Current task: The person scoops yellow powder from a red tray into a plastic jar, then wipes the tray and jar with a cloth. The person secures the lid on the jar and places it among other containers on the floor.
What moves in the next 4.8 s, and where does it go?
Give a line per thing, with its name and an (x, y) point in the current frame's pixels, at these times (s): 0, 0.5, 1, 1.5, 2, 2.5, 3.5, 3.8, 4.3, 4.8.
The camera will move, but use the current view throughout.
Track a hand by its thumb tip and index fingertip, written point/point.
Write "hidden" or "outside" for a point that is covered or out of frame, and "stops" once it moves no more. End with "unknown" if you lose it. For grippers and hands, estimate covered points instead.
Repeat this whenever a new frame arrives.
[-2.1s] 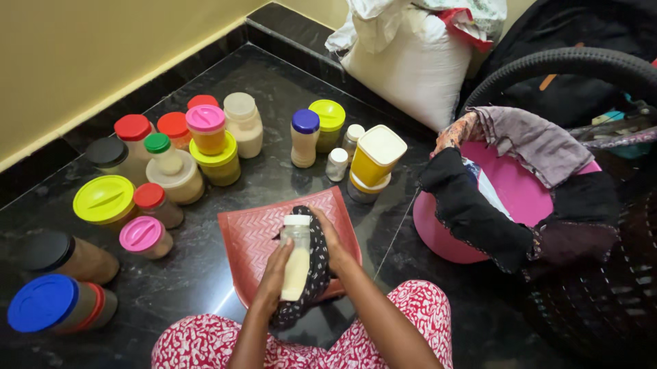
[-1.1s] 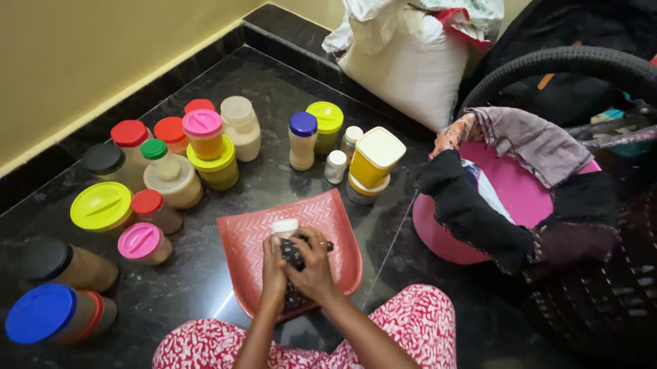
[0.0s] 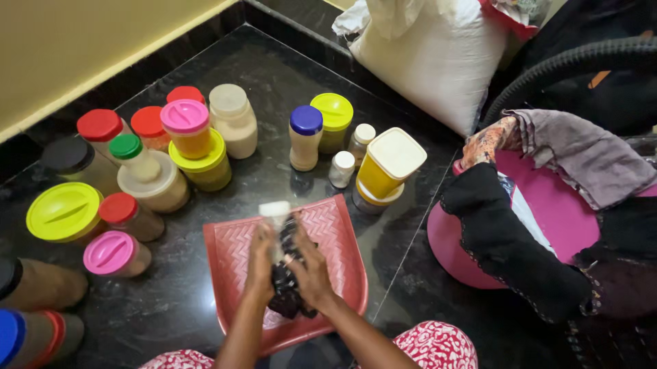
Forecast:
small clear plastic jar with white lid: (277, 231) (283, 228) (290, 249) (266, 254) (287, 271) (272, 246) hidden hidden (286, 264) (293, 260)
black cloth with white dots: (288, 275) (313, 264) (302, 309) (275, 238) (295, 249) (313, 235) (281, 253) (286, 268) (322, 274) (345, 253)
left hand: (265, 223)/(279, 219) (299, 222)/(291, 216) (316, 254)/(292, 230) (262, 246)/(259, 232) (290, 263)/(282, 236) (291, 261)/(266, 229) (289, 279)/(287, 262) (291, 290)/(287, 275) (291, 272)/(284, 250) (309, 269)/(292, 237)
right hand: (286, 257)/(292, 228) (321, 273)/(325, 243) (315, 244)/(298, 241) (268, 261)/(274, 241) (303, 237)/(308, 219) (339, 220)/(338, 200) (299, 264)/(297, 249) (295, 254)/(298, 244) (329, 236)/(324, 246) (335, 228)/(346, 223)

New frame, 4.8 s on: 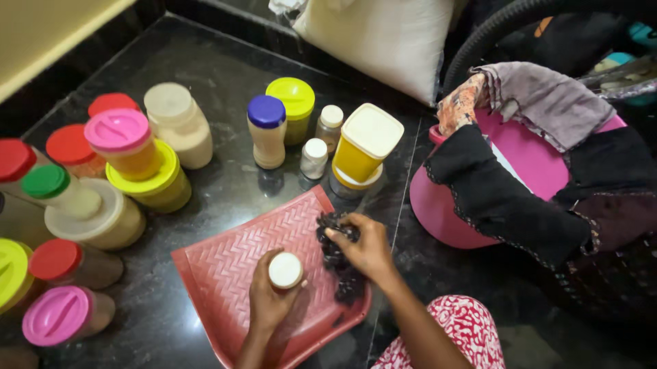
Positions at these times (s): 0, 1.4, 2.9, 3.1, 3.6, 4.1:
black cloth with white dots: (341, 254) (315, 273) (305, 265) (295, 291) (301, 295) (300, 306)
left hand: (305, 280)/(278, 248) (274, 256)/(290, 253) (282, 261)/(290, 255) (284, 265)/(289, 255) (281, 259)/(286, 252) (301, 273)/(287, 255)
right hand: (325, 230)/(335, 221) (257, 262)/(278, 251) (299, 306)/(289, 279) (283, 288)/(290, 270) (272, 238)/(287, 242) (307, 245)/(303, 249)

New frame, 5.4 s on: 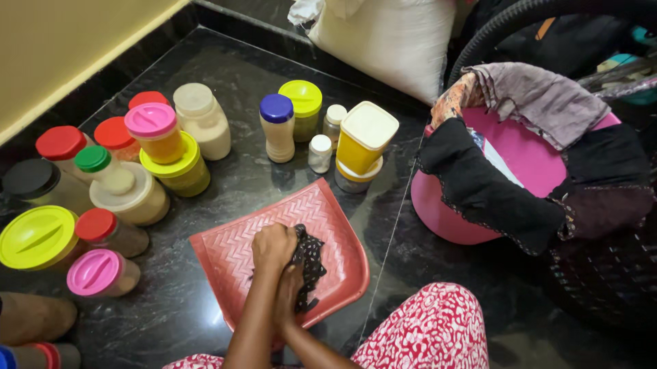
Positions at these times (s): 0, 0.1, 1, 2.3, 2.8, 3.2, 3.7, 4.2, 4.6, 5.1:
black cloth with white dots: (308, 262) (309, 261) (308, 264) (295, 265) (286, 285) (292, 278) (276, 294) (275, 295) (250, 289) (273, 288)
left hand: (291, 228)/(284, 237) (292, 227)/(287, 233) (301, 218)/(276, 201) (273, 225)/(263, 216) (289, 230)/(284, 209) (285, 226)/(277, 209) (291, 231)/(290, 218) (280, 237)/(282, 220) (272, 229)/(272, 224) (280, 233)/(283, 223)
right hand: (281, 268)/(272, 260) (292, 258)/(281, 251) (291, 269)/(290, 253) (282, 263)/(282, 250) (291, 240)/(280, 235) (287, 256)/(271, 247) (296, 235)/(279, 230) (288, 243)/(274, 248) (290, 255)/(273, 245) (290, 237)/(278, 241)

